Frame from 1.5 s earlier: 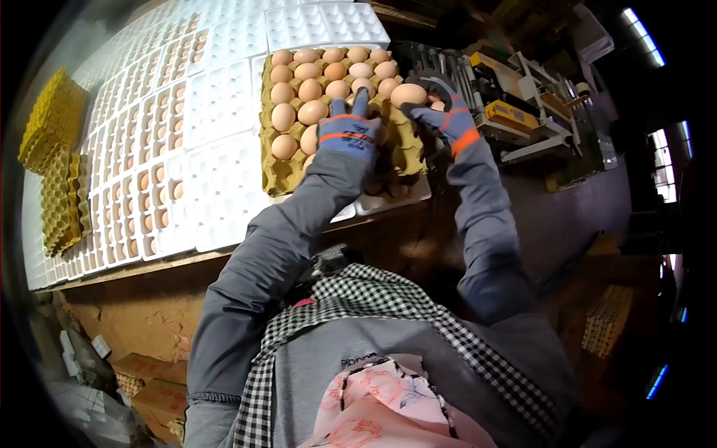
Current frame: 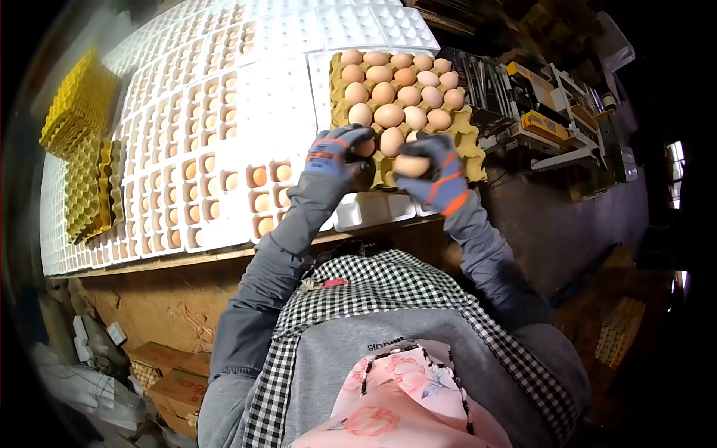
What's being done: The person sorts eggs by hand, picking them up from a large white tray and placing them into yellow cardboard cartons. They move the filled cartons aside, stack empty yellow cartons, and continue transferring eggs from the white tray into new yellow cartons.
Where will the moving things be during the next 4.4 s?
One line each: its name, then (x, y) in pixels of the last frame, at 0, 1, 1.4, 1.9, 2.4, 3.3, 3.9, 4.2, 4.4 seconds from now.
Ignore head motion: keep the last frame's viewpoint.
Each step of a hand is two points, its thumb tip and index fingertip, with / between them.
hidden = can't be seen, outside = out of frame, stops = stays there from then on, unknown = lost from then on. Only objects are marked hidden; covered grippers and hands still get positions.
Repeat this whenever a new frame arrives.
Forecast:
handful of brown eggs: (411, 165) (431, 105) hidden hidden hidden hidden hidden hidden hidden
handful of brown eggs: (363, 148) (352, 111) (261, 172) (202, 222) hidden hidden hidden hidden hidden
handful of brown eggs: hidden hidden hidden hidden hidden (367, 54) (261, 120) (231, 114) (252, 114)
handful of brown eggs: hidden hidden hidden hidden hidden (427, 71) (283, 93) (277, 113) (276, 102)
left hand: (366, 157)/(368, 126) (360, 116)/(339, 90) (235, 229)/(215, 219) (195, 203)/(183, 189) (327, 108)/(323, 73) (376, 71)/(384, 51) (263, 128)/(248, 116) (235, 109)/(227, 99) (248, 98)/(243, 92)
right hand: (401, 177)/(406, 149) (451, 114)/(425, 82) (226, 213)/(219, 190) (242, 158)/(236, 140) (393, 109)/(398, 69) (419, 83)/(413, 50) (281, 103)/(279, 82) (261, 97)/(262, 84) (247, 69)/(250, 61)

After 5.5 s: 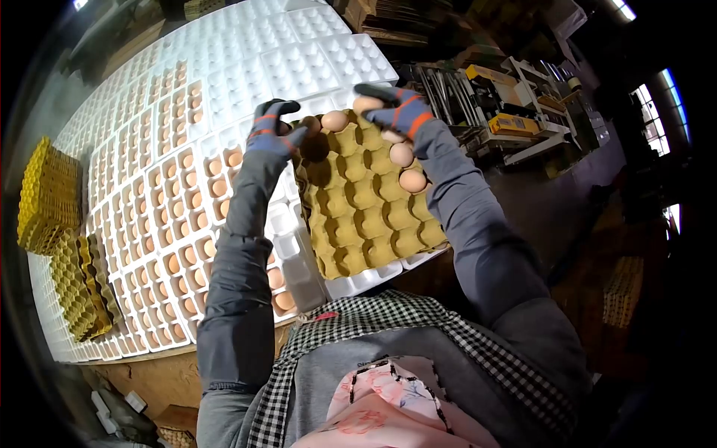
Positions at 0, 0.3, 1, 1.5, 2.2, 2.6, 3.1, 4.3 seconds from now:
handful of brown eggs: (286, 127) (298, 107) (310, 198) (214, 173) hidden hidden hidden hidden
handful of brown eggs: (367, 105) (380, 111) (407, 84) (245, 150) hidden hidden hidden hidden
handful of brown eggs: hidden hidden hidden hidden (414, 125) (468, 119) (474, 145) hidden
handful of brown eggs: hidden hidden hidden hidden (395, 138) (397, 136) (411, 174) hidden
left hand: (302, 129)/(291, 103) (307, 122)/(308, 96) (299, 197)/(302, 171) (226, 174)/(204, 165) (290, 112)/(287, 88) (395, 135)/(390, 103) (412, 146)/(398, 125) (221, 92)/(210, 85)
right hand: (370, 112)/(361, 91) (395, 116)/(368, 96) (383, 94)/(400, 75) (243, 155)/(237, 139) (421, 140)/(436, 111) (481, 109)/(470, 101) (481, 142)/(466, 118) (226, 80)/(225, 69)

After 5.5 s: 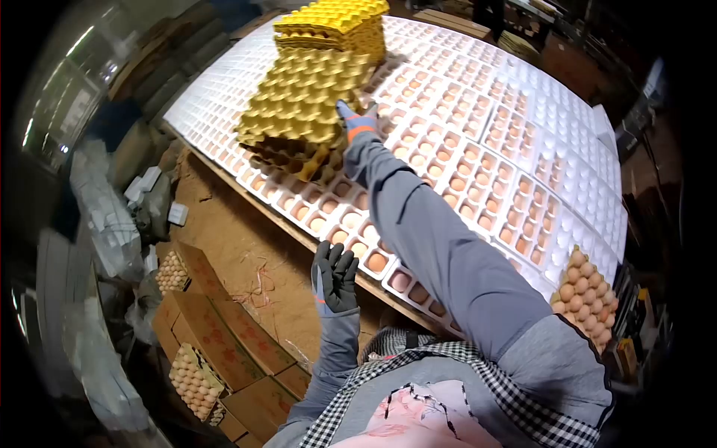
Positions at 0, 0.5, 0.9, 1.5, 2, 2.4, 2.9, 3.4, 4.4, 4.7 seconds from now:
handful of brown eggs: hidden hidden (562, 322) (584, 306) (573, 241) (577, 218) hidden hidden hidden hidden
handful of brown eggs: hidden hidden (610, 350) (600, 306) (595, 237) hidden hidden hidden hidden hidden
handful of brown eggs: hidden hidden hidden hidden hidden hidden (590, 293) (584, 281) (551, 174) (526, 148)
handful of brown eggs: hidden hidden hidden hidden hidden hidden hidden (584, 288) (573, 168) (553, 140)
left hand: (318, 261)/(322, 241) (546, 337)/(566, 307) (569, 321)/(574, 306) (574, 331)/(589, 312) (573, 256)/(579, 229) (579, 221)/(579, 203) (593, 211)/(598, 200) (574, 290)/(574, 268) (548, 187)/(545, 163) (525, 159)/(527, 143)
right hand: (336, 98)/(371, 98) (572, 355)/(591, 335) (605, 348)/(611, 334) (585, 323)/(598, 298) (588, 246)/(595, 230) (584, 202)/(588, 192) (622, 265)/(623, 250) (578, 292)/(586, 272) (567, 175)/(574, 160) (549, 132)/(556, 122)

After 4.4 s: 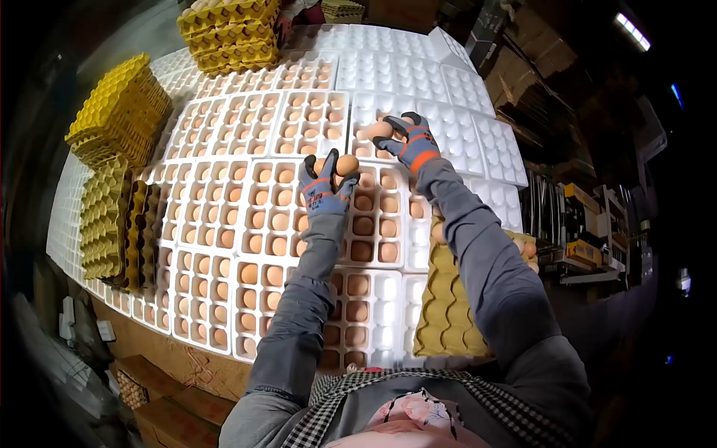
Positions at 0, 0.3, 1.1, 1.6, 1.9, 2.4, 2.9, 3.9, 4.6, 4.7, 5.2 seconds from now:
white foam egg tray: (500, 149) (500, 149) (500, 149) (498, 152) (488, 140) stops
handful of brown eggs: (337, 166) (308, 141) hidden hidden hidden hidden hidden hidden hidden hidden hidden
handful of brown eggs: (387, 129) (366, 100) hidden hidden hidden hidden hidden hidden hidden hidden hidden
handful of brown eggs: hidden hidden hidden hidden (457, 234) (442, 210) (486, 215) hidden hidden hidden hidden
handful of brown eggs: hidden hidden hidden hidden hidden (525, 241) (563, 247) (490, 162) hidden hidden hidden
handful of brown eggs: hidden hidden hidden hidden hidden hidden hidden hidden hidden (510, 276) (507, 292)
left hand: (352, 175)/(334, 149) (323, 148)/(317, 129) (411, 94)/(407, 89) (425, 206)/(426, 183) (381, 300)/(373, 264) (450, 216)/(454, 195) (482, 231)/(500, 213) (463, 189)/(463, 171) (487, 164)/(486, 144) (511, 229)/(519, 206) (515, 287)/(517, 269)
right hand: (380, 142)/(387, 117) (355, 93)/(362, 76) (532, 183)/(531, 157) (511, 169)/(528, 168) (505, 161)/(514, 152) (533, 238)/(528, 220) (562, 250)/(558, 223) (482, 164)/(483, 150) (551, 222)/(553, 200) (542, 256)/(547, 232) (537, 263)/(537, 250)

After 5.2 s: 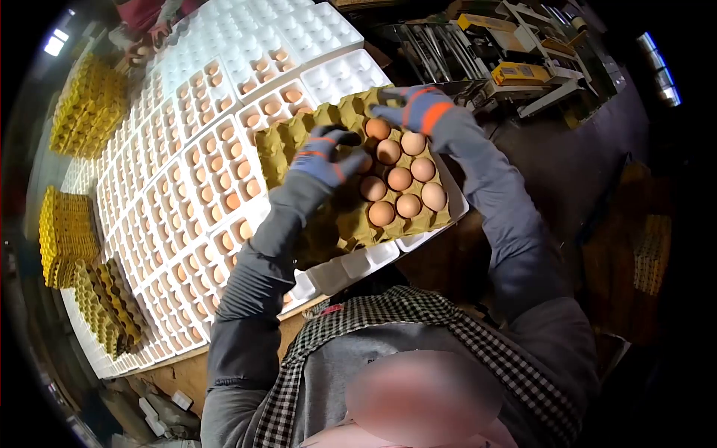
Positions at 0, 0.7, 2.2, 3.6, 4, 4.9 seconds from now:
handful of brown eggs: (358, 160) (366, 125) hidden hidden hidden hidden
handful of brown eggs: (387, 118) (417, 115) hidden hidden hidden hidden
handful of brown eggs: hidden hidden (357, 176) (227, 113) (201, 85) hidden
handful of brown eggs: hidden hidden (402, 171) (360, 89) (296, 37) (298, 31)
left hand: (353, 150)/(350, 130) (360, 131)/(357, 113) (321, 139)/(325, 109) (242, 120)/(225, 99) (217, 85)/(208, 79) (298, 9)/(293, 4)
right hand: (388, 107)/(389, 94) (421, 122)/(400, 89) (409, 139)/(401, 105) (355, 112)/(346, 76) (290, 31)/(293, 15) (350, 40)/(361, 25)

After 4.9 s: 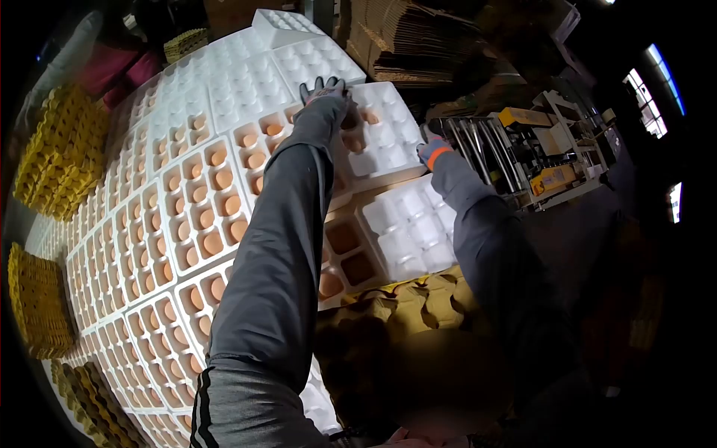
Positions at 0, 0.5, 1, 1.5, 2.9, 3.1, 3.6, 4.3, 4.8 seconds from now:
olive-yellow cardboard egg tray: (398, 336) (398, 336) (104, 394) (75, 402) stops
bright yellow egg tray: hidden hidden (426, 361) (435, 334) (189, 425) stops
handful of brown eggs: hidden hidden hidden hidden hidden outside outside (312, 358) (378, 320)
handful of brown eggs: hidden hidden hidden hidden hidden outside outside outside (329, 362)
left hand: (353, 88)/(343, 76) (320, 396)/(289, 369) unknown
right hand: (409, 145)/(420, 122) (541, 247)/(550, 201) (514, 371)/(514, 342) (500, 338)/(527, 299) outside outside outside (306, 372)/(302, 342) (384, 311)/(371, 289)

